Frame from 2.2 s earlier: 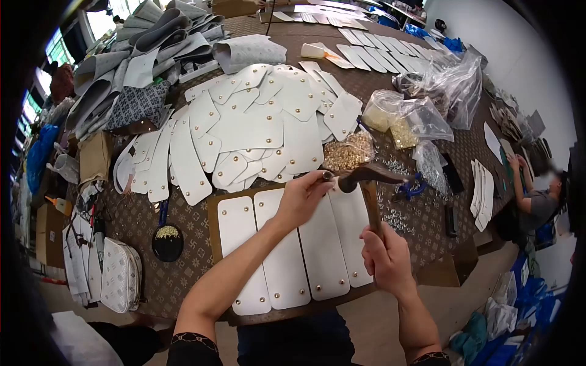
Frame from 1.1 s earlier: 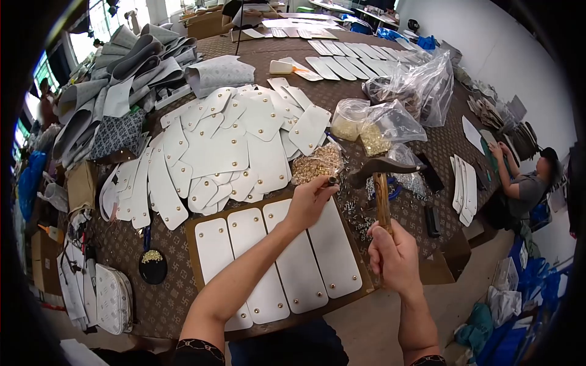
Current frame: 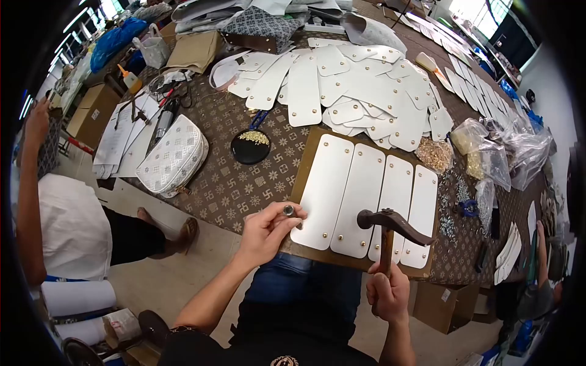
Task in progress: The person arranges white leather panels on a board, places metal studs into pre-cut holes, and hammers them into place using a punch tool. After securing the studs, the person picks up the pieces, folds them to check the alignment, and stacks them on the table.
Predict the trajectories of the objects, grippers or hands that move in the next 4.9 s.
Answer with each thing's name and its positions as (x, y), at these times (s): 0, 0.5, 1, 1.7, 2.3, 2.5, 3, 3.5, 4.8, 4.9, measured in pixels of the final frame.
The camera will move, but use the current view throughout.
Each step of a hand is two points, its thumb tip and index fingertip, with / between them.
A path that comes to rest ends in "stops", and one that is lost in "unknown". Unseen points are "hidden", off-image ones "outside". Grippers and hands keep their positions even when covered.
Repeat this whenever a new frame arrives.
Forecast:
wooden-handled hammer: (387, 242) (524, 343) (403, 248) (422, 256) (376, 255) (430, 269) (485, 316) (451, 274) (464, 282) (472, 285)
metal punch tool: (288, 211) (304, 223) (329, 225) (345, 229) (348, 232) (360, 231) (379, 238) (392, 240) (417, 247) (422, 245)
left hand: (291, 221)/(296, 210) (306, 231)/(308, 219) (332, 235)/(335, 223) (348, 239)/(353, 227) (350, 241)/(354, 231) (363, 242)/(368, 231) (378, 247)/(383, 237) (387, 247)/(395, 241) (415, 255)/(420, 247) (419, 253)/(425, 247)
right hand: (378, 272)/(371, 274) (419, 339)/(422, 336) (384, 285)/(378, 287) (392, 293)/(384, 298) (374, 298)/(372, 298) (403, 303)/(396, 306) (436, 325)/(428, 321) (436, 302)/(426, 304) (444, 306)/(434, 310) (451, 308)/(440, 311)

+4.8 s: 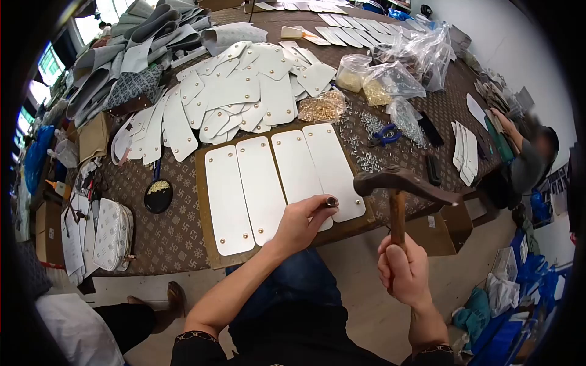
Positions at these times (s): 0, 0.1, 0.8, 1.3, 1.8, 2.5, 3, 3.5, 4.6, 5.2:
wooden-handled hammer: (397, 209) (410, 207) (396, 210) (486, 209) (434, 186) (405, 202) (395, 204) (410, 169) (407, 175) (407, 175)
metal punch tool: (331, 202) (336, 198) (346, 194) (368, 188) (369, 188) (369, 191) (364, 189) (365, 190) (205, 223) (210, 227)
white studded leather panel: (332, 169) (332, 169) (332, 169) (332, 169) (332, 169) (332, 169) (332, 169) (332, 169) (340, 164) (321, 164)
left hand: (334, 210)/(335, 200) (336, 207)/(341, 198) (347, 203)/(347, 195) (368, 196)/(370, 189) (370, 198)/(370, 190) (370, 198)/(373, 190) (368, 203)/(370, 196) (367, 197)/(369, 191) (221, 230)/(208, 211) (227, 234)/(211, 211)
right hand: (388, 245)/(381, 254) (399, 243)/(390, 252) (388, 250)/(385, 259) (462, 239)/(448, 241) (427, 209)/(422, 220) (405, 236)/(401, 233) (394, 233)/(396, 231) (409, 188)/(418, 193) (352, 206)/(377, 179) (342, 202)/(345, 188)

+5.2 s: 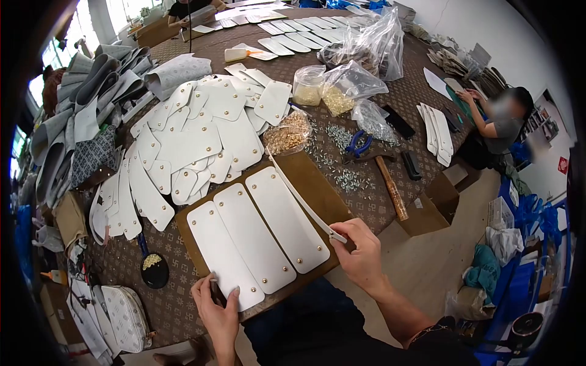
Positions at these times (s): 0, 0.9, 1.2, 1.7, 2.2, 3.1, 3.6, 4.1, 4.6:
metal punch tool: (217, 293) (225, 293) (227, 295) (232, 297) (240, 295) (236, 299) (241, 275) hidden hidden
white studded leather panel: (303, 201) (301, 218) (289, 210) (275, 216) (254, 232) (260, 232) (241, 212) (216, 221) (236, 250)
white studded leather panel: (287, 220) (287, 220) (263, 217) (259, 220) (242, 236) (251, 237) (230, 215) (214, 223) (233, 252)
white studded leather panel: (253, 239) (253, 239) (253, 239) (253, 239) (233, 242) (241, 242) (224, 217) (211, 225) (229, 254)
left hand: (235, 294)/(212, 277) (245, 299)/(222, 281) (250, 302)/(229, 284) (266, 294)/(249, 274) (263, 300)/(244, 283) (250, 294)/(239, 282) (232, 263)/(232, 249) (219, 257)/(231, 243) (233, 254)/(239, 240)
right hand: (335, 238)/(335, 226) (302, 250)/(319, 221) (295, 248)/(317, 217) (289, 246)/(288, 232) (273, 256)/(279, 240) (269, 262)/(272, 252) (270, 270)/(262, 253) (267, 284)/(247, 255) (327, 231)/(333, 198)

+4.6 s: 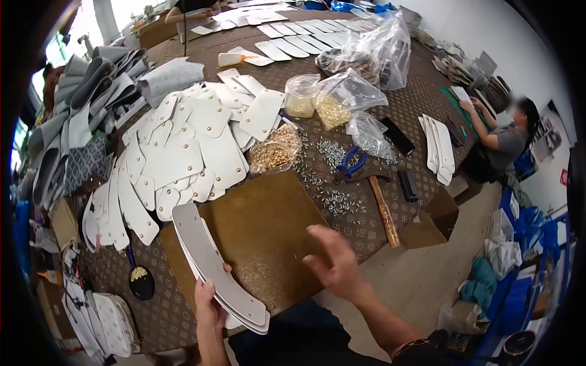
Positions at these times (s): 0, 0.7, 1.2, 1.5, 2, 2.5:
white studded leather panel: (216, 272) (211, 272) (213, 271) (213, 272) (214, 271) (230, 270)
white studded leather panel: (212, 274) (209, 275) (208, 271) (210, 274) (212, 273) (230, 272)
blue-handled pliers: (351, 163) (346, 160) (341, 154) stops
pile of small silver studs: (338, 202) (318, 178) (319, 149) (313, 171) (308, 169) (278, 183)
left hand: (209, 281)/(218, 263) (210, 281)/(216, 264) (198, 271)/(215, 259) (200, 277)/(224, 270) (211, 280)/(218, 266) (234, 275)/(222, 256)
right hand: (307, 262)/(315, 229) (318, 204)/(315, 182) (297, 160)/(299, 156) (327, 192)/(330, 179) (318, 186)/(315, 174) (263, 279)/(258, 259)

